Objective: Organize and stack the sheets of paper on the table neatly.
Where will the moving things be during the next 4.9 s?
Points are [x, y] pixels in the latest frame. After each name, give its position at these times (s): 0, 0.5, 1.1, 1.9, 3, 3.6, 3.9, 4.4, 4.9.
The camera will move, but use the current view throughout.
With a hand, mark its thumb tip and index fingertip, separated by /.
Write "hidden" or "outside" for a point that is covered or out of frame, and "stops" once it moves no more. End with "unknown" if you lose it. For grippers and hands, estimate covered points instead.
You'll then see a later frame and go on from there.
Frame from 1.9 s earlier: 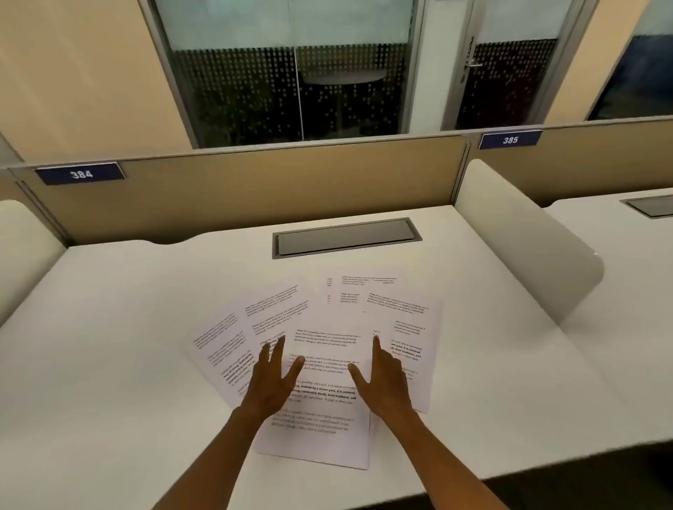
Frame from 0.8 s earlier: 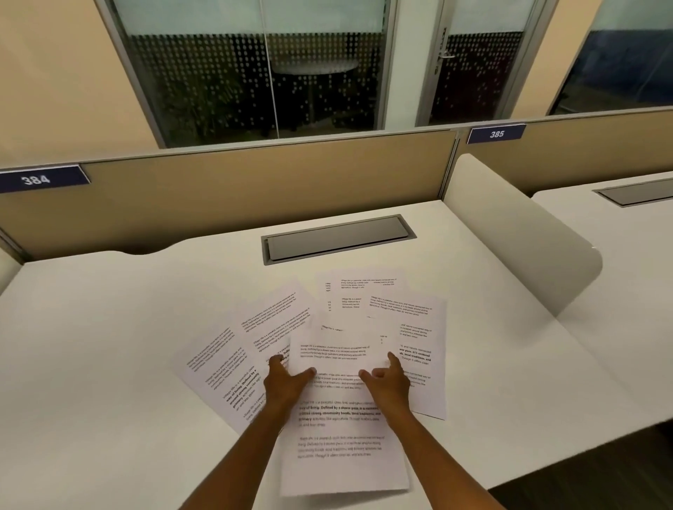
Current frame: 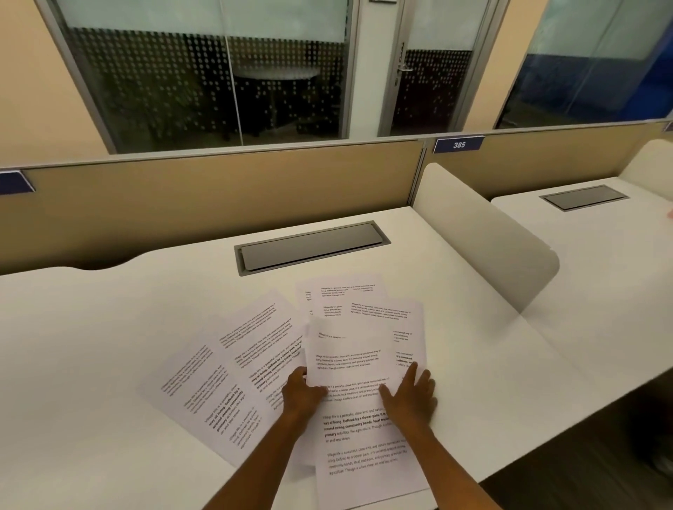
stack of printed paper sheets: [347, 381] [320, 385] [305, 374] [299, 372] [303, 376] [299, 372] [298, 375] [299, 375] [296, 343]
left hand: [327, 389]/[316, 372] [276, 379]/[254, 363] [250, 369]/[215, 362] [272, 371]/[240, 353] [281, 369]/[245, 353] [278, 362]/[255, 356] [275, 362]/[241, 355] [276, 359]/[246, 359] [274, 330]/[260, 325]
right hand: [382, 382]/[418, 363] [356, 386]/[391, 362] [337, 346]/[370, 324] [318, 346]/[346, 322] [310, 364]/[346, 322] [309, 363]/[341, 336] [308, 364]/[337, 341] [312, 359]/[331, 340] [308, 318]/[319, 302]

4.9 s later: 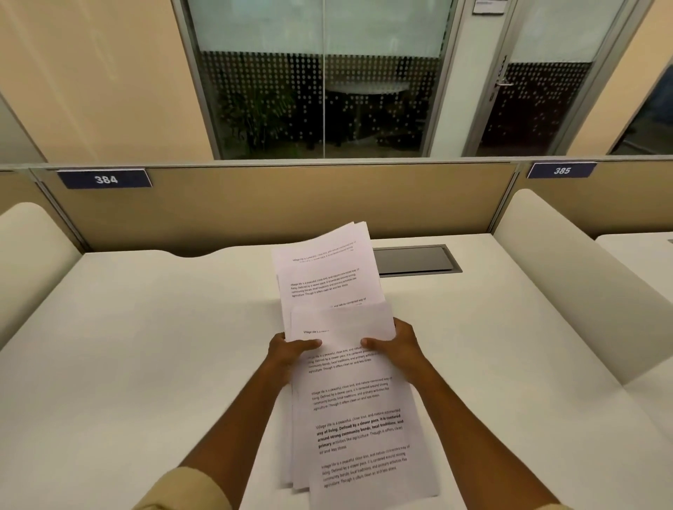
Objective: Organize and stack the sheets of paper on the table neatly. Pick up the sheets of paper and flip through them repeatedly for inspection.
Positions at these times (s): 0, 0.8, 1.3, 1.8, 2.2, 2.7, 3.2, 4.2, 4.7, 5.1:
stack of printed paper sheets: [344, 363] [338, 267] [336, 251] [344, 296] [346, 313] [344, 308] [342, 302] [340, 306] [342, 306] [344, 311]
left hand: [324, 345]/[312, 336] [310, 266]/[300, 256] [305, 259]/[295, 253] [316, 267]/[303, 262] [317, 287]/[306, 279] [304, 276]/[311, 287] [304, 273]/[312, 277] [293, 246]/[299, 267] [303, 250]/[305, 268] [312, 314]/[306, 298]
right hand: [359, 341]/[373, 325] [364, 271]/[384, 257] [363, 265]/[377, 257] [360, 276]/[377, 269] [364, 282]/[385, 269] [377, 289]/[387, 277] [378, 286]/[385, 277] [394, 252]/[384, 268] [394, 247]/[379, 268] [368, 312]/[385, 295]

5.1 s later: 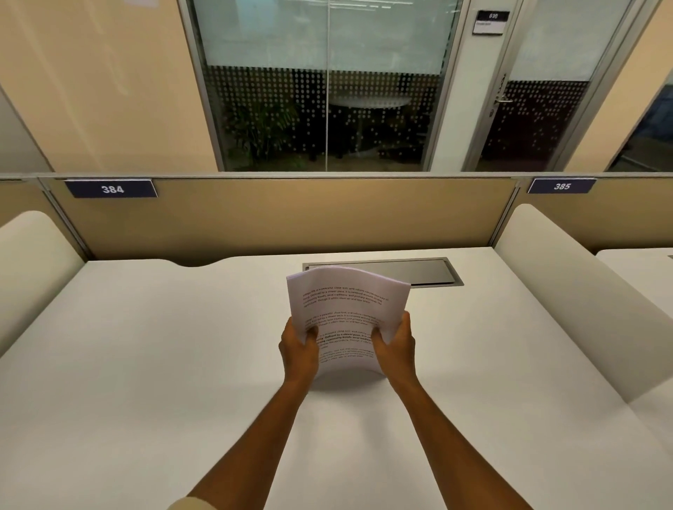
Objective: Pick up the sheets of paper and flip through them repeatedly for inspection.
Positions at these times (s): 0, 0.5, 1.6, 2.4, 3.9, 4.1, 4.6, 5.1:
stack of printed paper sheets: [346, 324] [342, 307] [335, 328] [329, 293] [334, 338] [333, 338] [329, 338] [327, 299]
left hand: [314, 326]/[309, 311] [303, 314]/[304, 300] [299, 344]/[301, 332] [297, 266]/[298, 271] [273, 347]/[278, 340] [271, 357]/[275, 347] [268, 359]/[270, 349] [268, 281]/[269, 289]
right hand: [370, 325]/[387, 308] [367, 312]/[382, 294] [365, 346]/[374, 333] [383, 281]/[386, 276] [386, 335]/[388, 324] [386, 337]/[388, 323] [384, 342]/[386, 328] [388, 323]/[393, 318]

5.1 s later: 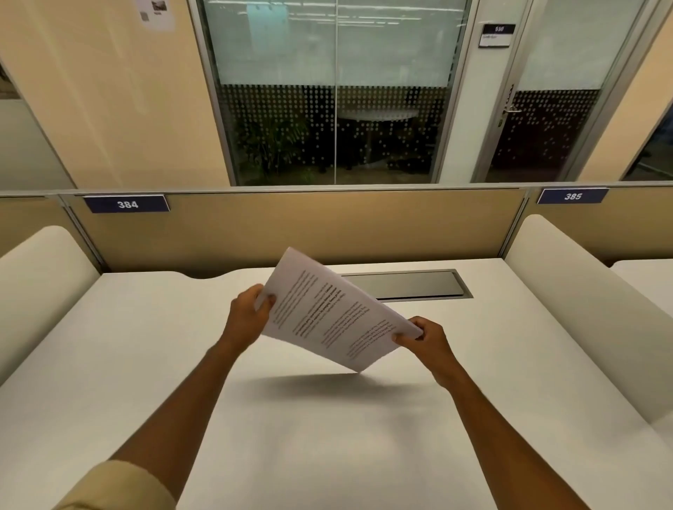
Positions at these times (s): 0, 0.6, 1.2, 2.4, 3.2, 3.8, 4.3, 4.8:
stack of printed paper sheets: [331, 312] [346, 308] [354, 320] [340, 333] [339, 308] [341, 341] [342, 349] [342, 333]
left hand: [273, 294]/[274, 302] [329, 267]/[327, 270] [313, 313]/[306, 301] [292, 349]/[301, 344] [297, 287]/[296, 294] [319, 312]/[310, 310] [286, 327]/[286, 325] [282, 322]/[283, 325]
right hand: [393, 337]/[398, 331] [372, 296]/[373, 292] [387, 304]/[388, 296] [370, 339]/[374, 327] [394, 329]/[404, 323] [392, 321]/[390, 316] [398, 330]/[396, 325] [397, 328]/[398, 320]

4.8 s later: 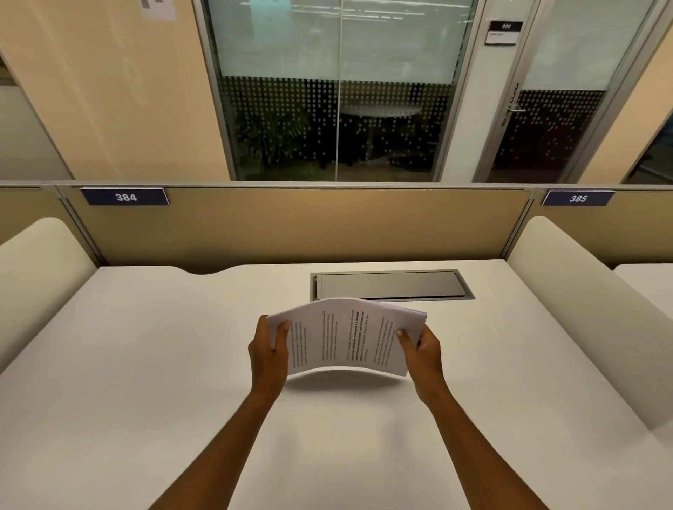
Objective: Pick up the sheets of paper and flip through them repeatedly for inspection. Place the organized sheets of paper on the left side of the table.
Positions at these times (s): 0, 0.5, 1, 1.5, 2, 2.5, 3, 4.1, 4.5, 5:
stack of printed paper sheets: [345, 334] [341, 337] [341, 345] [337, 344] [342, 354] [351, 345] [342, 374] [238, 341] [159, 331] [109, 320]
left hand: [284, 321]/[285, 325] [276, 345]/[277, 335] [276, 321]/[277, 325] [305, 280]/[304, 286] [306, 288]/[289, 264] [311, 373]/[320, 367] [303, 397]/[310, 393] [193, 368]/[198, 364] [113, 351]/[116, 350] [66, 332]/[68, 332]
right hand: [400, 330]/[401, 322] [398, 341]/[399, 331] [396, 345]/[399, 338] [380, 360]/[377, 353] [386, 371]/[382, 360] [389, 371]/[386, 361] [386, 389]/[377, 385] [286, 360]/[283, 354] [201, 356]/[202, 347] [143, 341]/[146, 333]

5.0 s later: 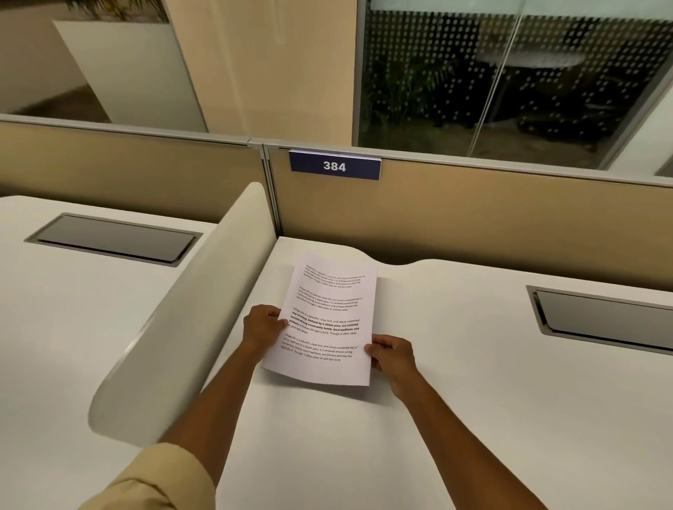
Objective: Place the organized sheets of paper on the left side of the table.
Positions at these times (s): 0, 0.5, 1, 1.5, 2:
stack of printed paper sheets: [327, 317] [308, 292] [303, 284] stops
left hand: [285, 323]/[285, 322] [267, 299]/[262, 289] [254, 294]/[263, 293] [257, 294]/[262, 295] [256, 296]/[260, 298]
right hand: [367, 351]/[365, 340] [341, 318]/[344, 310] [327, 310]/[329, 309] [328, 311]/[337, 302] [325, 311]/[337, 300]

